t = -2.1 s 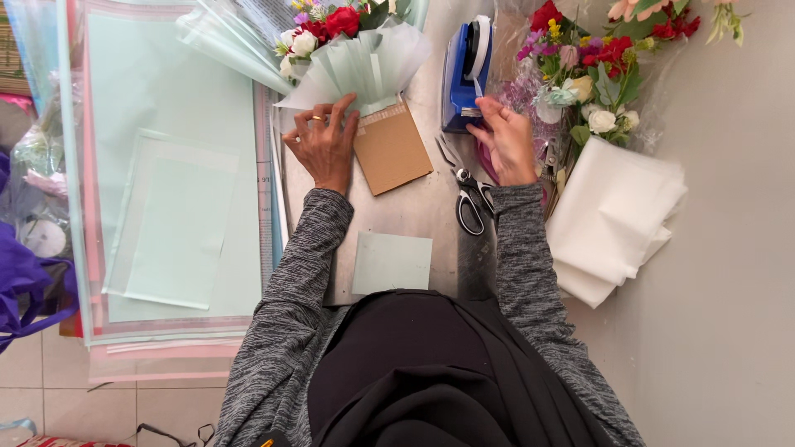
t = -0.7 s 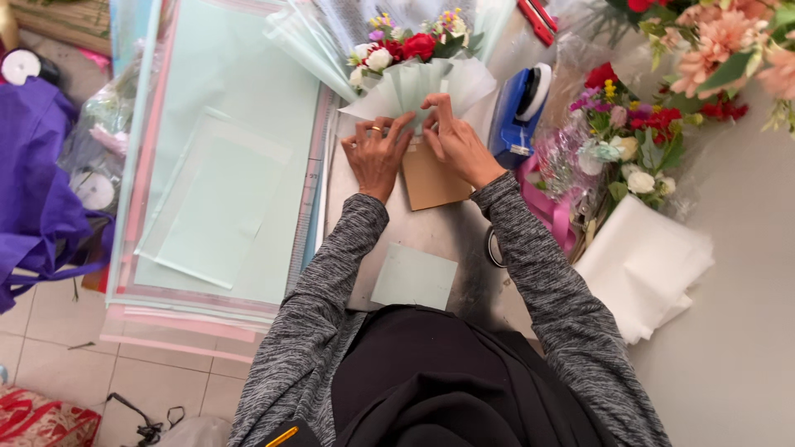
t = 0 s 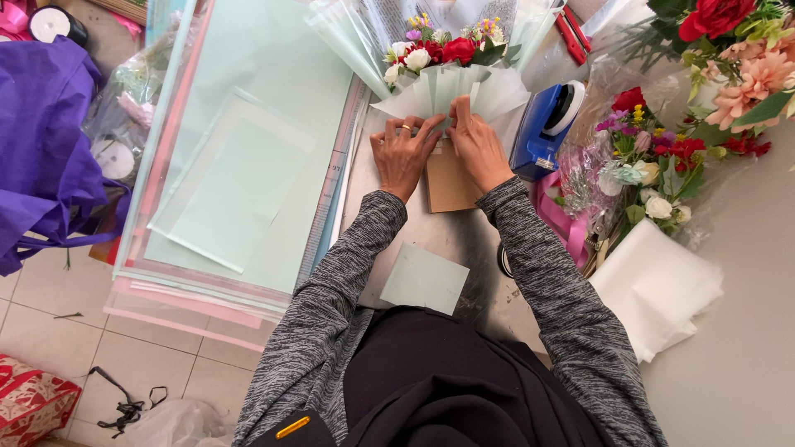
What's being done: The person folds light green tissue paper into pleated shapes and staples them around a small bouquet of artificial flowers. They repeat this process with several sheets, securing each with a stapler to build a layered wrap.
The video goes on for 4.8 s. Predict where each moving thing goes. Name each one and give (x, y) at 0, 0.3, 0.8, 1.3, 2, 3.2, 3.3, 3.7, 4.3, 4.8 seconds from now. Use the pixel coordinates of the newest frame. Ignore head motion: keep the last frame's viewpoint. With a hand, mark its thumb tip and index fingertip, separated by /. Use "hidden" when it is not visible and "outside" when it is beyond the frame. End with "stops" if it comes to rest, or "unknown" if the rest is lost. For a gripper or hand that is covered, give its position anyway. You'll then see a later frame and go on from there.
left hand: (441, 132)/(445, 115) (440, 129)/(445, 115) (441, 132)/(443, 119) (444, 133)/(448, 118) (440, 133)/(446, 120) (439, 131)/(446, 118) (427, 130)/(445, 118) (421, 136)/(441, 121) (419, 138)/(418, 115) (414, 137)/(397, 125)
right hand: (449, 130)/(452, 115) (447, 128)/(449, 108) (456, 126)/(463, 99) (460, 150)/(454, 136) (552, 150)/(549, 151) (492, 173)/(494, 157) (471, 168)/(471, 136) (440, 136)/(445, 116) (435, 133)/(444, 111) (439, 131)/(446, 110)

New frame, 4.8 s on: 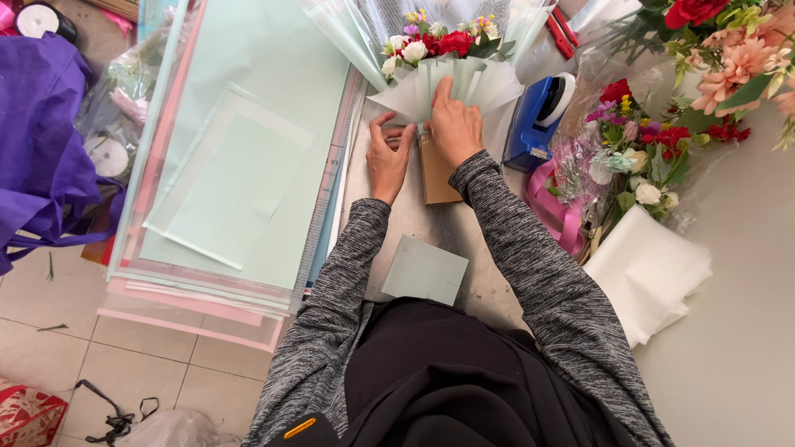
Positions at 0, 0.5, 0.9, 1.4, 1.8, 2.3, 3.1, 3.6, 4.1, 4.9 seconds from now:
small light green tissue paper square: (425, 271) (425, 271) (425, 271) (425, 271) (428, 272) (442, 244) (464, 208) (476, 215) (451, 236) (468, 239)
wrapped flower bouquet on cardboard backing: (445, 77) (445, 78) (446, 76) (448, 118) (461, 93) stops
left hand: (412, 127)/(394, 116) (415, 130)/(395, 126) (421, 131)/(401, 126) (426, 150)/(418, 138) (413, 254)/(401, 249) (425, 218)/(424, 218) (433, 210)/(430, 210) (476, 231)/(474, 225) (462, 236)/(426, 221) (452, 245)/(453, 238)
right hand: (435, 123)/(441, 101) (442, 118)/(441, 98) (444, 109)/(444, 98) (440, 138)/(459, 142) (458, 273)/(472, 261) (461, 244)/(456, 233) (497, 214)/(508, 225) (481, 233)/(489, 231) (498, 252)/(500, 248) (499, 247)/(497, 234)

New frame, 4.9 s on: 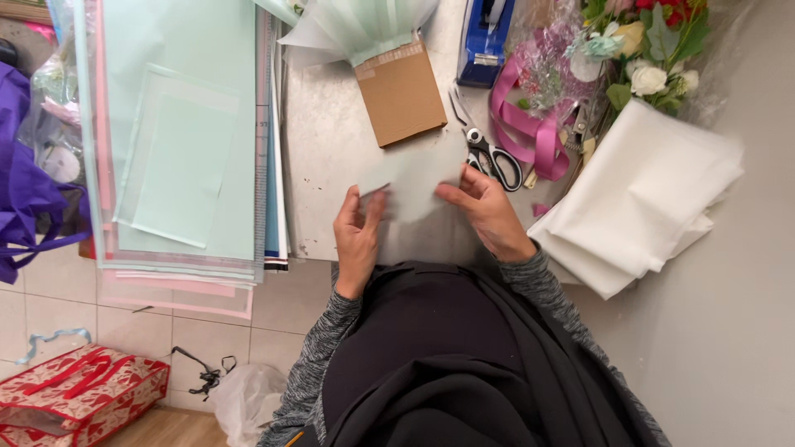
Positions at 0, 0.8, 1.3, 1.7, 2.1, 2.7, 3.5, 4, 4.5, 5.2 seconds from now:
small light green tissue paper square: (410, 184) (439, 196) (437, 227) (435, 167) (428, 169) (438, 156) (421, 164) (415, 172) (376, 131) (352, 117)
left hand: (378, 195)/(383, 187) (444, 194)/(440, 187) (439, 231)/(428, 224) (425, 191)/(419, 180) (422, 185)/(383, 143) (438, 198)/(406, 153) (427, 197)/(405, 175) (425, 200)/(413, 192) (398, 165)/(402, 161) (380, 148)/(381, 142)
right hand: (435, 188)/(434, 173) (448, 191)/(456, 189) (437, 216)/(442, 219) (435, 190)/(442, 184) (431, 182)/(460, 159) (438, 171)/(472, 154) (428, 189)/(434, 189) (427, 188)/(425, 188) (495, 63)/(506, 49) (487, 63)/(489, 71)

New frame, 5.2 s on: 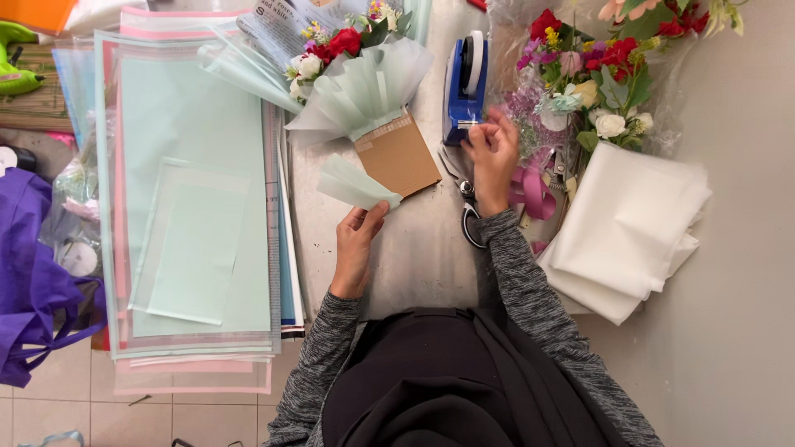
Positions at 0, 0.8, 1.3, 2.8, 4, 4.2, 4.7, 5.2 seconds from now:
small light green tissue paper square: (355, 184) (380, 166) (390, 182) (388, 139) (388, 118) (388, 119) (394, 114) (394, 113)
left hand: (385, 209)/(384, 203) (421, 166)/(417, 158) (434, 172)/(429, 168) (391, 178)/(382, 171) (385, 167)/(392, 150) (388, 166)/(396, 147) (397, 148)/(397, 138) (394, 145)/(396, 138)
right hand: (471, 127)/(474, 133) (446, 171)/(439, 174) (433, 175)/(436, 174) (394, 175)/(404, 172) (399, 144)/(403, 142) stops

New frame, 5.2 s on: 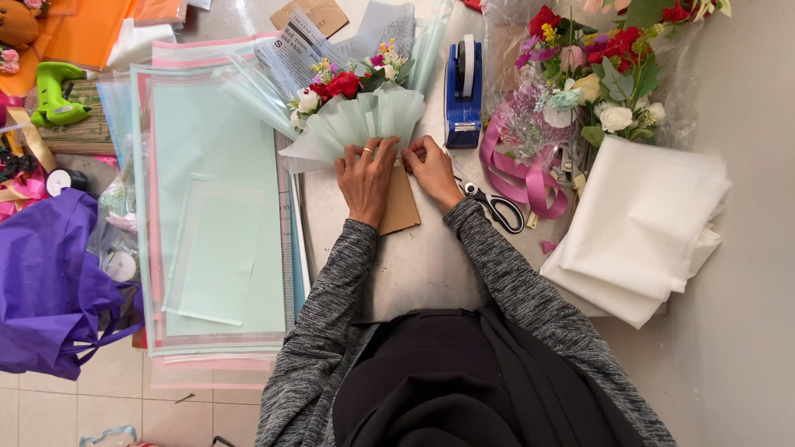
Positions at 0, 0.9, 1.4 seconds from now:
right hand: (402, 151)/(408, 151) (475, 117)/(489, 110) (469, 106)/(472, 110)

